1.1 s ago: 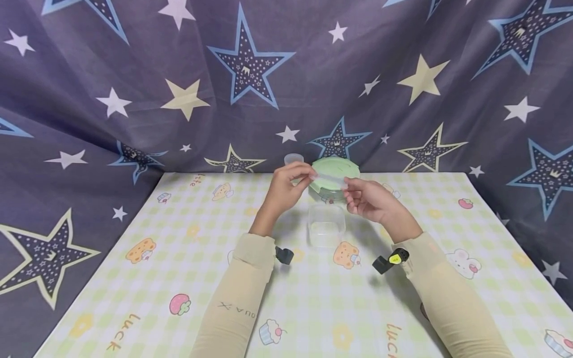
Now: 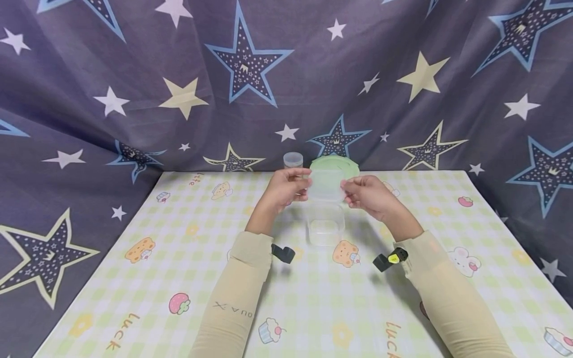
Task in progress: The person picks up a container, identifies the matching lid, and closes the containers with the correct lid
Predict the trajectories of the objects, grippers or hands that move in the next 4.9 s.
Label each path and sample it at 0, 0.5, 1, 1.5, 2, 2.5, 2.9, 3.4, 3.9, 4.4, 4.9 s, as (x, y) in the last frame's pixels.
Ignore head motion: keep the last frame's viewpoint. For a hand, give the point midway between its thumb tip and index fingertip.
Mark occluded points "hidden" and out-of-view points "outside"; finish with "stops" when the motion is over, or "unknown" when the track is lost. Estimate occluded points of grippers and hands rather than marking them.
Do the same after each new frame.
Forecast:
translucent square plastic lid: (325, 186) (325, 192) (326, 196) (326, 198) (326, 205) (325, 214) stops
left hand: (304, 177) (306, 182) (306, 185) (307, 188) (307, 194) (306, 204) stops
right hand: (333, 188) (330, 183) (327, 196) (326, 197) (322, 211) (322, 220) (322, 221) (323, 224) (323, 225) (322, 225) (325, 219)

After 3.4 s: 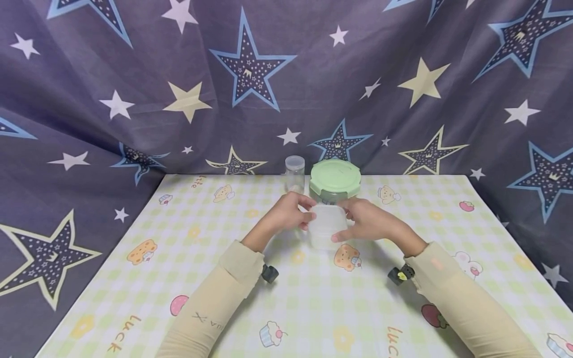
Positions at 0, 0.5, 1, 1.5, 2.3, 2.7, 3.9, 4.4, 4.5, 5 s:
translucent square plastic lid: (328, 220) (328, 221) (328, 221) (327, 221) (327, 220) (326, 220) (325, 220) (330, 218) (333, 217) (345, 212)
clear square plastic container: (328, 232) (328, 232) (328, 232) (328, 232) (328, 232) (328, 232) (325, 231) (330, 229) (332, 228) (344, 223)
left hand: (309, 210) (308, 211) (307, 212) (306, 207) (311, 226) (308, 233) (308, 234) (312, 231) (315, 230) (327, 225)
right hand: (324, 226) (324, 227) (324, 228) (327, 222) (327, 232) (328, 235) (329, 235) (333, 233) (335, 232) (347, 228)

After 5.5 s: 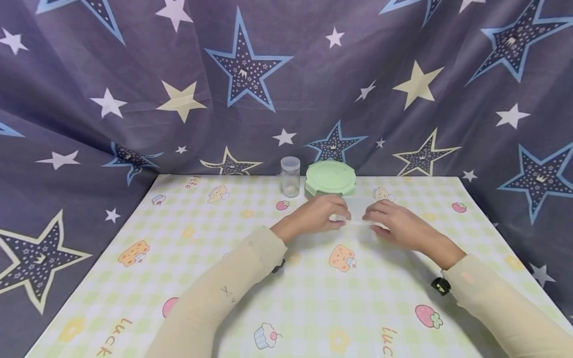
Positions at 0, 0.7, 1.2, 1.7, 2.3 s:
translucent square plastic lid: (356, 209) (372, 201) (379, 196) (382, 187) (383, 182)
clear square plastic container: (355, 219) (371, 211) (378, 205) (381, 196) (382, 191)
left hand: (339, 221) (355, 213) (362, 205) (364, 198) (366, 190)
right hand: (359, 223) (375, 216) (381, 207) (382, 200) (384, 193)

